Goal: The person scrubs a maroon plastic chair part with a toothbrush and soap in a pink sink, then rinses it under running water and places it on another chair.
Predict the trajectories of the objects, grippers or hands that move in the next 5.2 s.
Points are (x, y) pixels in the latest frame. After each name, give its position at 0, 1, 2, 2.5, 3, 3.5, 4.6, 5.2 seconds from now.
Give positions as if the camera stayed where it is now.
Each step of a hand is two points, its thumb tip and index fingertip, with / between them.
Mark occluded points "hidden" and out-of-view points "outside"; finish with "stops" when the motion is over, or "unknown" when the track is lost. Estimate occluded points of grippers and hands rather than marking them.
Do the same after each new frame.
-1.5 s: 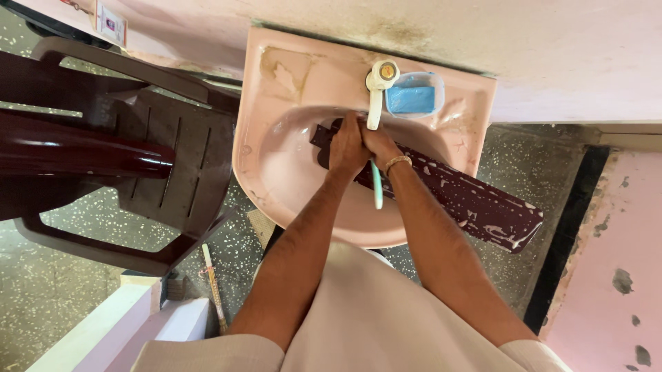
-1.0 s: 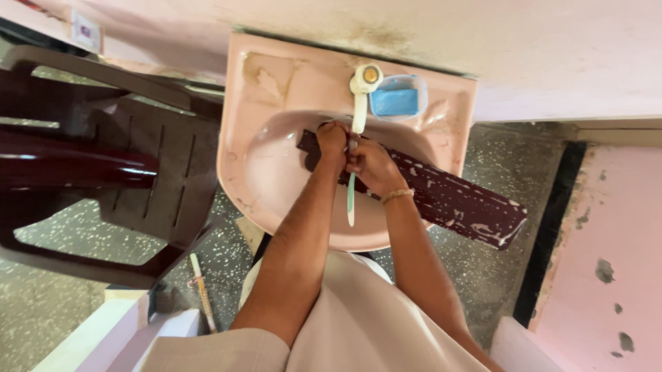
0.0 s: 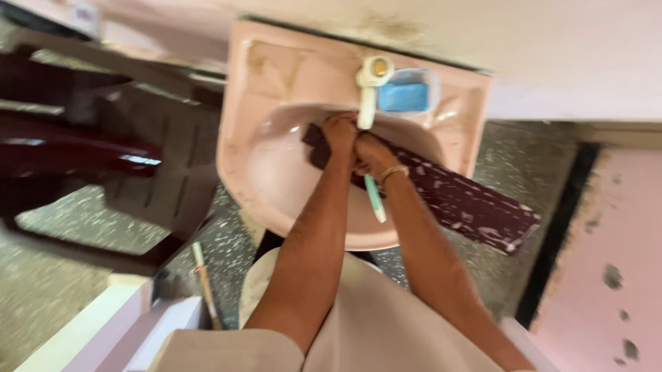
green and white toothbrush: (370, 186) (361, 175) (370, 184) (335, 147) (294, 104) (315, 78) (313, 72) (313, 72)
long flat maroon blade: (424, 188) (424, 188) (424, 188) (424, 188) (424, 188) (424, 188) (427, 198) (452, 212)
left hand: (348, 118)/(357, 113) (367, 125)/(375, 129) (359, 126)/(372, 128) (355, 144)/(346, 142) (313, 112)/(321, 104) (327, 90)/(344, 76) (358, 129)/(363, 130) (340, 148)/(340, 129)
right hand: (351, 143)/(352, 149) (367, 134)/(358, 132) (370, 138)/(360, 137) (363, 134)/(359, 130) (367, 140)/(359, 133) (379, 150)/(367, 150) (387, 213)/(414, 159) (394, 223)/(429, 163)

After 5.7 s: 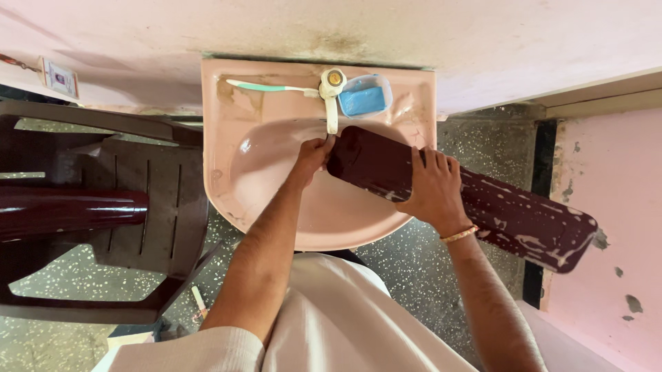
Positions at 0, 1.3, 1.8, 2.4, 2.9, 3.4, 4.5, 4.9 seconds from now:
long flat maroon blade: (453, 196) (437, 199) (384, 177) (399, 169) stops
left hand: (331, 139)/(332, 151) (316, 151)/(322, 144) (293, 148)/(297, 160) (296, 140)/(294, 146) (287, 150)/(290, 146) (342, 130)/(350, 135) (336, 129)/(346, 129) (335, 131)/(341, 146)
right hand: (401, 203)/(418, 145) (393, 209)/(397, 174) (376, 159)/(382, 165) (355, 138)/(348, 142) (320, 121)/(321, 126) (388, 173)/(370, 165) (369, 168)/(358, 166) (373, 164)/(363, 162)

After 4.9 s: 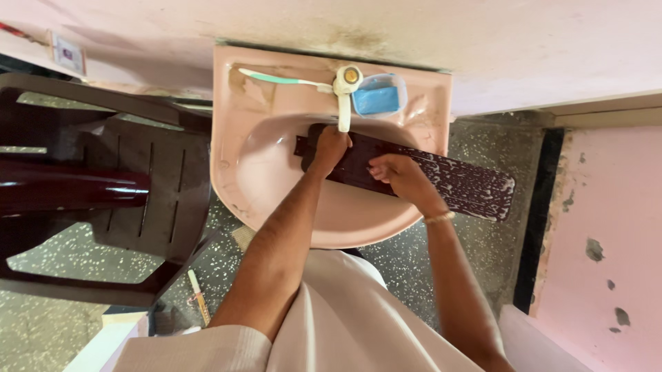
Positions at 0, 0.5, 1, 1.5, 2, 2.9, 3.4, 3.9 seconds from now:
long flat maroon blade: (408, 172) (408, 172) (407, 175) (412, 172) (408, 174) (395, 179) (347, 195) (283, 219)
left hand: (344, 130)/(350, 145) (328, 145)/(321, 137) (340, 152)/(331, 136) (313, 137)/(316, 132) (321, 127)/(318, 125) (310, 138)/(295, 125) (235, 149)/(231, 147) (137, 161)/(136, 157)
right hand: (382, 167)/(372, 163) (325, 135)/(329, 156) (339, 128)/(333, 138) (337, 125)/(332, 123) (385, 179)/(379, 168) (377, 204)/(384, 145) (337, 217)/(337, 152) (300, 194)/(301, 159)

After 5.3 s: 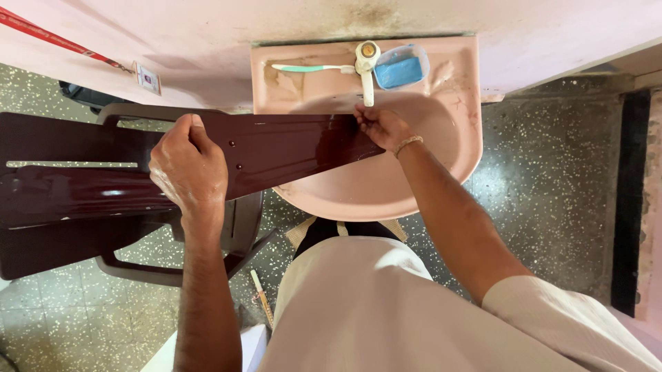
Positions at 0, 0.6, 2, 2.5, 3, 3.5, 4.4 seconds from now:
long flat maroon blade: (300, 147) (291, 143) (299, 139) (301, 141) (302, 141) (311, 135) (313, 137)
left hand: (194, 120)/(201, 134) (189, 113)/(195, 122) (202, 98)/(199, 121) (208, 107)/(209, 113) (207, 109)/(209, 114) (217, 101)/(217, 108) (217, 104)/(220, 115)
right hand: (367, 112)/(359, 108) (358, 129)/(344, 129) (377, 107)/(369, 105) (333, 133)/(321, 132) (377, 106)/(371, 104) (288, 157)/(303, 145) (339, 119)/(356, 103)

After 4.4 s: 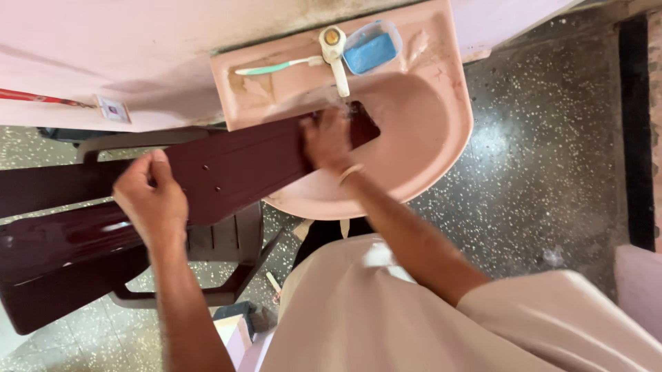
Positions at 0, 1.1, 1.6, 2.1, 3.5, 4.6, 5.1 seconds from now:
long flat maroon blade: (271, 157) (280, 147) (252, 147) (229, 155) (233, 155) (237, 183) (231, 186)
left hand: (157, 146)/(166, 155) (147, 145)/(174, 156) (111, 138)/(138, 99) (82, 170)/(117, 129) (90, 143)/(134, 113) (159, 155)/(142, 114) (167, 159)/(145, 114)
right hand: (306, 122)/(322, 102) (374, 126)/(362, 124) (348, 143)/(348, 159) (340, 98)/(336, 98) (302, 128)/(284, 124) (240, 154)/(214, 156) (298, 129)/(289, 147)

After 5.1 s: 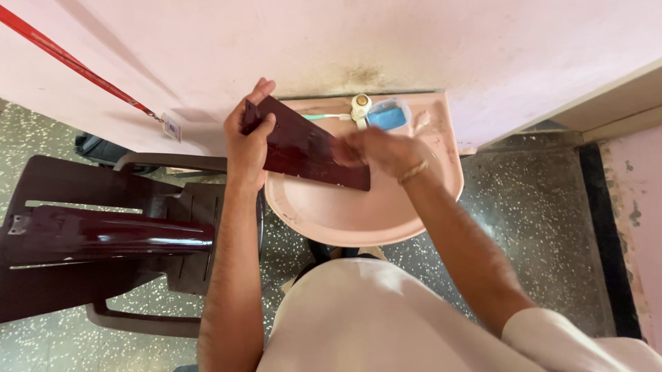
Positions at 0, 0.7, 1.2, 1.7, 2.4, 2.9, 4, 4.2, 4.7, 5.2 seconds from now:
long flat maroon blade: (308, 150) (311, 148) (306, 149) (313, 139) (316, 137) (317, 141) (311, 143) (317, 137) (320, 139) (312, 145)
left hand: (273, 121)/(273, 87) (264, 128)/(258, 96) (272, 124)/(251, 89) (287, 108)/(264, 69) (272, 117)/(256, 87) (274, 121)/(259, 91) (269, 120)/(258, 101) (286, 110)/(277, 90) (266, 107)/(266, 93) (249, 118)/(250, 116)
right hand: (349, 135)/(338, 149) (361, 143)/(358, 143) (334, 118)/(321, 126) (333, 123)/(324, 130) (365, 143)/(363, 140) (370, 139)/(368, 139) (361, 142)/(359, 141) (336, 120)/(323, 112) (312, 142)/(312, 118) (369, 149)/(365, 150)

